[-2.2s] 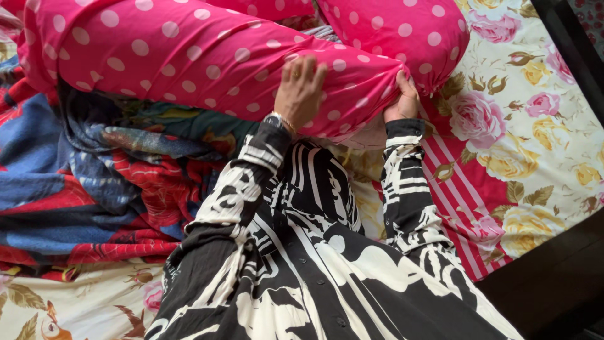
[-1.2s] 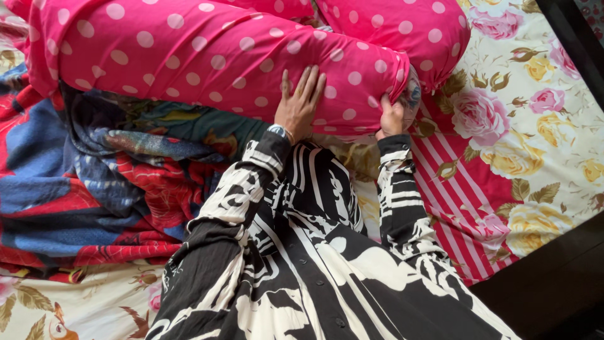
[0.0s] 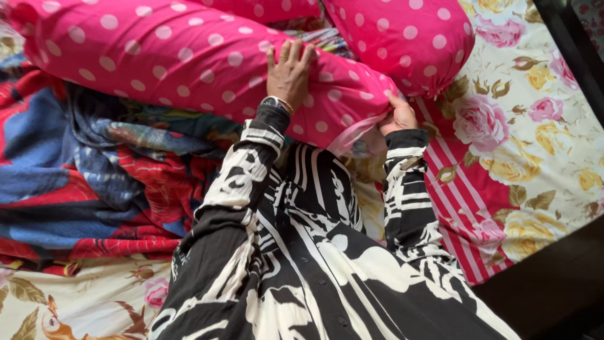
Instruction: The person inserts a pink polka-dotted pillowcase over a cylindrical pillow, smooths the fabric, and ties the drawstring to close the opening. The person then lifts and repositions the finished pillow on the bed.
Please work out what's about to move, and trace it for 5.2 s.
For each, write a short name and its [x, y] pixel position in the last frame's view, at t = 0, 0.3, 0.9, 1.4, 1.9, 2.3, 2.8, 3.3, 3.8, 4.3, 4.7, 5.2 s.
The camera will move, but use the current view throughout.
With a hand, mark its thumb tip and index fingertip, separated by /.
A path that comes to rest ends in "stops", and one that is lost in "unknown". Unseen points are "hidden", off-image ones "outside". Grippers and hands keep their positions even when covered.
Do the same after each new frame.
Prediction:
pink polka-dot bolster pillow: [203, 61] [202, 58] [205, 65] [208, 67] [212, 64] [211, 67] [209, 70] [199, 95] [193, 99] [181, 98] [162, 85] [149, 106]
left hand: [299, 73]/[310, 40] [289, 64]/[304, 39] [321, 136]/[323, 97] [312, 115]/[322, 86] [321, 133]/[329, 99] [334, 142]/[330, 86] [321, 70]/[296, 61] [287, 106]/[278, 113] [301, 118]/[292, 107] [280, 90]/[250, 80] [244, 58]/[231, 74] [123, 96]/[126, 106]
right hand: [386, 93]/[383, 87] [369, 121]/[377, 112] [402, 97]/[399, 94] [377, 126]/[385, 118] [400, 102]/[396, 100] [389, 110]/[381, 102] [392, 125]/[389, 115] [405, 89]/[394, 80] [376, 67]/[390, 71] [393, 104]/[395, 104] [393, 112]/[383, 103] [270, 176]/[268, 159]

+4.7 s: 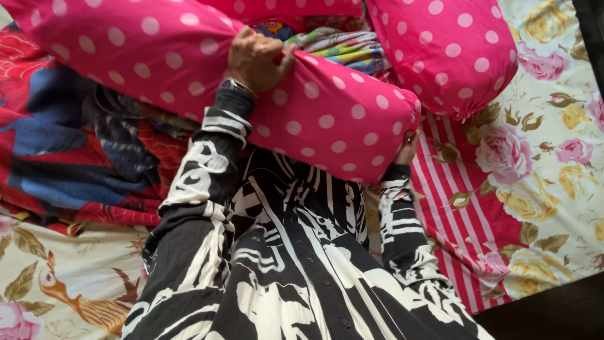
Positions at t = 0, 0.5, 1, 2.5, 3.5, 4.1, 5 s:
pink polka-dot bolster pillow: [206, 59] [190, 75] [190, 89] [200, 89] [198, 83] [192, 84] [204, 81]
left hand: [292, 46]/[276, 59] [168, 61]/[169, 71] [278, 129]/[271, 124] [360, 115]/[358, 108] [332, 136]/[327, 134] [338, 154]/[328, 132] [349, 141]/[361, 134]
right hand: [418, 130]/[409, 119] [289, 166]/[291, 149] [308, 119]/[312, 95] [367, 117]/[367, 114] [404, 105]/[408, 101] [347, 144]/[347, 127] [359, 139]/[364, 138]

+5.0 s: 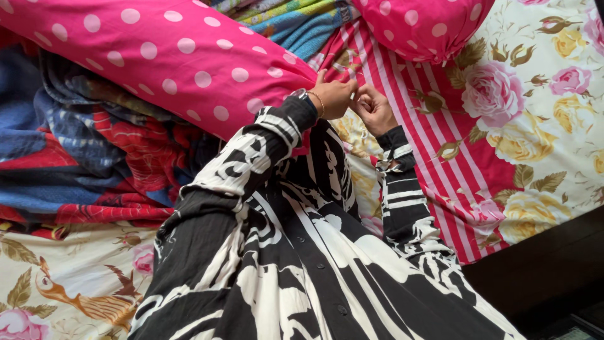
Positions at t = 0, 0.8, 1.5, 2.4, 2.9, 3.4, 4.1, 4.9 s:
pink polka-dot bolster pillow: [175, 59] [177, 56] [147, 86] [152, 108] [151, 110] [155, 114] [175, 106] [175, 106]
left hand: [340, 107]/[352, 98] [328, 109]/[326, 108] [238, 144]/[245, 138] [215, 153]/[213, 147] [226, 145]/[228, 144] [226, 161]/[230, 142] [250, 146]/[259, 147] [254, 154]/[256, 155]
right hand: [350, 103]/[355, 101] [369, 86]/[370, 90] [302, 99]/[308, 101] [243, 141]/[243, 145] [249, 163]/[259, 175] [257, 163]/[263, 175] [255, 144]/[252, 144] [254, 143]/[254, 146]

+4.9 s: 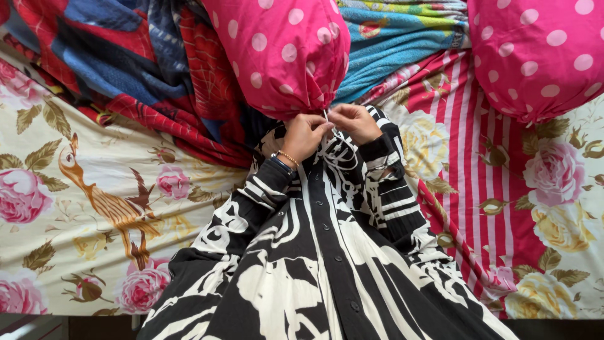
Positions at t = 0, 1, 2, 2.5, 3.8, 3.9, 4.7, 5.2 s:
left hand: [331, 124]/[330, 126] [261, 91]/[262, 74] [336, 92]/[343, 85] [341, 94]/[346, 97] [340, 91]/[344, 92] [338, 93]/[343, 94] [331, 109]/[343, 102] [300, 108]/[304, 116]
right hand: [332, 114]/[329, 116] [390, 88]/[391, 82] [350, 101]/[347, 80] [341, 103]/[338, 85] [347, 110]/[354, 104] [357, 99]/[358, 93] [354, 88]/[343, 95] [392, 71]/[386, 73]

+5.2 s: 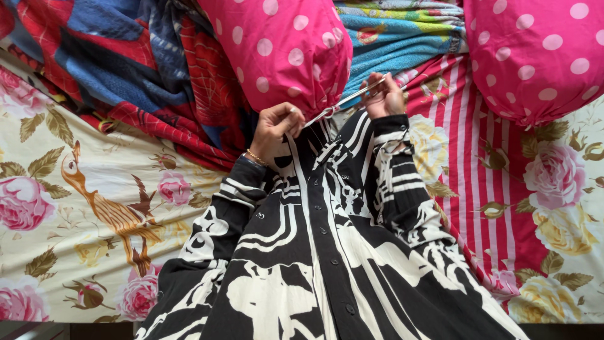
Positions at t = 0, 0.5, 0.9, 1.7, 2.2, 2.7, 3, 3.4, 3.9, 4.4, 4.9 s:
pink polka-dot bolster pillow: [279, 47] [288, 43] [279, 45] [283, 46] [288, 48] [288, 45] [292, 38] [287, 35] [285, 32] stops
left hand: [297, 113]/[301, 122] [298, 119]/[300, 125] [310, 128]/[309, 120] [284, 107]/[294, 118] [272, 123]/[275, 137] [282, 140]/[284, 132] [343, 110]/[358, 73] [385, 75]/[408, 51] [356, 102]/[369, 78] [360, 109]/[368, 88] [358, 99]/[361, 92]
right hand: [390, 74]/[383, 77] [399, 53]/[394, 55] [355, 88]/[351, 85] [404, 85]/[400, 89] [410, 53]/[401, 55] [420, 70]/[415, 62] [373, 101]/[376, 79] [371, 91]/[366, 80] [402, 80]/[392, 87] [401, 81]/[396, 85] [398, 94]/[392, 94]

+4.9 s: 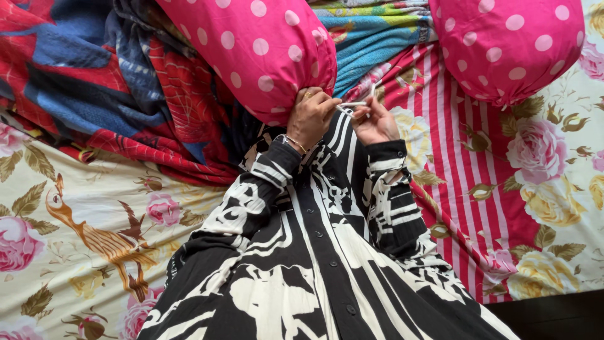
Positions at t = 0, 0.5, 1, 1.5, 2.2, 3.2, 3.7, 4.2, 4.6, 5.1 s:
left hand: [336, 106]/[338, 99] [328, 108]/[330, 104] [327, 104]/[327, 99] [326, 108]/[328, 100] [320, 111]/[318, 105] [316, 104]/[314, 99] [316, 105]/[314, 103] stops
right hand: [377, 97]/[371, 97] [358, 97]/[361, 96] [332, 94]/[327, 93] [328, 99]/[324, 97] [348, 87]/[345, 88] [315, 93]/[330, 89] [329, 115]/[329, 109] [324, 106]/[325, 97] [322, 100]/[335, 93] [333, 112]/[325, 114]

